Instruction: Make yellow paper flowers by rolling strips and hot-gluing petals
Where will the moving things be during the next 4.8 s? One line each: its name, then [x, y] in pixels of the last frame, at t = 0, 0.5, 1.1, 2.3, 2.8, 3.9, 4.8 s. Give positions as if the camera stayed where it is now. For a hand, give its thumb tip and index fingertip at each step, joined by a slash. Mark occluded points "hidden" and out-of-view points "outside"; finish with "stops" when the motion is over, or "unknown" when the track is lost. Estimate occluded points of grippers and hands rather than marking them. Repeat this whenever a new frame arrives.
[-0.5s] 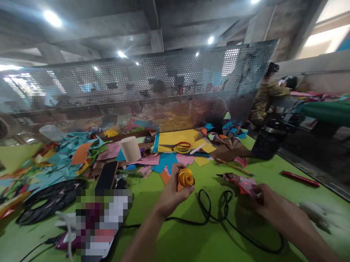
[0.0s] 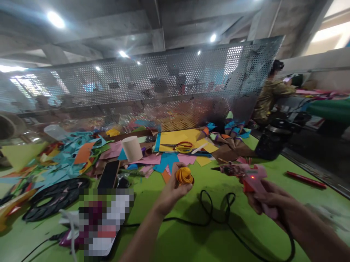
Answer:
pink hot glue gun: [249, 176] [237, 182] [231, 182] [228, 184] [230, 183] [236, 177] [236, 177]
left hand: [192, 185]/[187, 170] [189, 183]/[187, 170] [188, 182]/[187, 170] [189, 183]/[187, 172] [189, 183]/[186, 172] [188, 183]/[189, 171] [189, 184]/[191, 176]
right hand: [254, 194]/[250, 187] [237, 191]/[230, 192] [230, 194]/[227, 194] [226, 192]/[218, 186] [228, 191]/[219, 185] [231, 180]/[225, 177] [202, 184]/[188, 185]

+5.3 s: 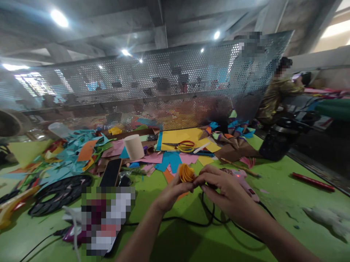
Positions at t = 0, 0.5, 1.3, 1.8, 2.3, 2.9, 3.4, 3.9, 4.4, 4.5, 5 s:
yellow paper flower in brown cone: [186, 175] [187, 174] [190, 175] [191, 175] [191, 175] [188, 177] [188, 176] [189, 178] [187, 177] [187, 176] [193, 170]
left hand: [191, 186]/[193, 175] [192, 186]/[194, 177] [190, 178]/[197, 182] [190, 178]/[198, 184] [191, 179]/[199, 183] [200, 196]/[194, 175] [198, 195]/[194, 174] [199, 196]/[195, 177] [198, 192]/[192, 174] [194, 188]/[190, 170] [191, 177]/[192, 166]
right hand: [203, 184]/[190, 187] [204, 185]/[192, 188] [200, 190]/[195, 187] [201, 188]/[196, 188] [201, 188]/[197, 189] [204, 187]/[199, 179] [203, 188]/[195, 181] [200, 191]/[196, 189] [199, 192]/[195, 189] [202, 188]/[196, 182] [195, 183]/[194, 176]

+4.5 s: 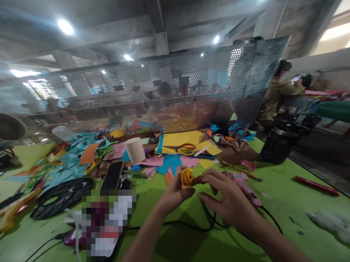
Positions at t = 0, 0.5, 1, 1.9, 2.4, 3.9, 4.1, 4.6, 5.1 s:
yellow paper flower in brown cone: [188, 179] [194, 173] [206, 169] [207, 171] [204, 171] [197, 167] stops
left hand: [195, 191]/[190, 173] [192, 180]/[193, 169] [199, 183]/[197, 167] [201, 189]/[204, 184] [207, 187]/[205, 179] [200, 181]/[196, 177] stops
right hand: [202, 192]/[196, 185] [196, 186]/[195, 179] [204, 178]/[201, 169] [200, 183]/[202, 172] [199, 187]/[201, 172] [208, 182]/[205, 173] stops

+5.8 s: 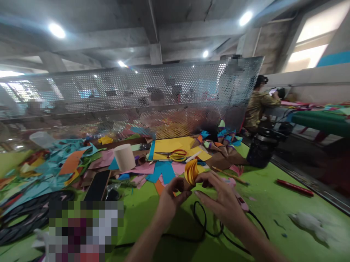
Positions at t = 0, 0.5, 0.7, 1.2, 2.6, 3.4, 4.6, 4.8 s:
yellow paper flower in brown cone: [190, 176] [190, 177] [190, 177] [192, 178] [191, 176] [188, 175] [173, 171] [174, 172]
left hand: [191, 192]/[187, 185] [193, 192]/[189, 187] [194, 192]/[189, 187] [195, 192]/[189, 189] [195, 192]/[189, 189] [194, 192]/[188, 188] [182, 185]/[171, 181] [184, 188]/[174, 183]
right hand: [199, 191]/[197, 185] [197, 193]/[195, 187] [198, 191]/[196, 187] [197, 189]/[199, 188] [196, 189]/[196, 187] [201, 183]/[197, 180] [199, 185]/[201, 187] [196, 183]/[196, 190]

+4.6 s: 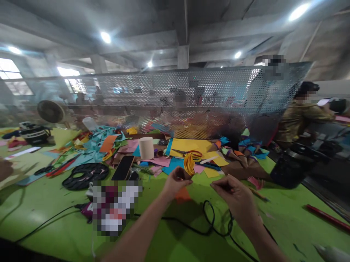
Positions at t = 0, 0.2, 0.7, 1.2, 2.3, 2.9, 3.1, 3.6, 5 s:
yellow paper flower in brown cone: [189, 167] [190, 168] [203, 178] [203, 178] [194, 176] [193, 177] stops
left hand: [195, 181]/[185, 176] [197, 184]/[187, 178] [210, 197]/[203, 188] [211, 197]/[206, 186] [191, 186]/[187, 186] [206, 174]/[212, 177] [208, 180]/[214, 180] [216, 202]/[216, 198] [214, 197]/[213, 195]
right hand: [212, 184]/[214, 187] [210, 182]/[209, 188] [199, 191]/[201, 181] [200, 191]/[203, 183] [214, 178]/[216, 169] [202, 175]/[213, 177] [207, 179]/[216, 180] [216, 199]/[224, 198] [211, 195]/[219, 198]

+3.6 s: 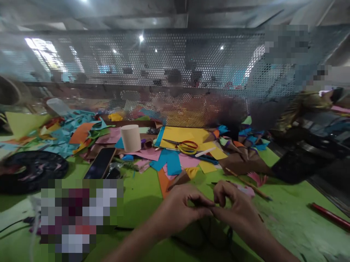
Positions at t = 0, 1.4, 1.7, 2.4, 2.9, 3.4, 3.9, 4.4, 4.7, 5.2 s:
left hand: [216, 214]/[215, 206] [214, 208]/[211, 203] [214, 206]/[209, 202] [212, 206]/[202, 203] [214, 209]/[205, 209] [212, 211]/[207, 211] [207, 197]/[204, 200] [208, 198]/[204, 197] [205, 202]/[202, 201] [210, 207]/[202, 201]
right hand: [214, 205]/[225, 206] [208, 201]/[219, 205] unknown

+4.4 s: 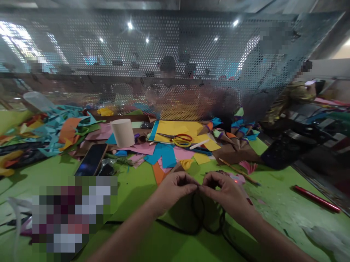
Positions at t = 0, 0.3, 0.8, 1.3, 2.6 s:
left hand: [202, 188]/[198, 187] [198, 191]/[196, 190] [203, 195]/[196, 190] [205, 201]/[199, 203] [203, 217]/[205, 223]
right hand: [199, 186]/[205, 189] [201, 189]/[204, 192] [202, 189]/[206, 192] [208, 180]/[210, 189] [216, 172]/[215, 184]

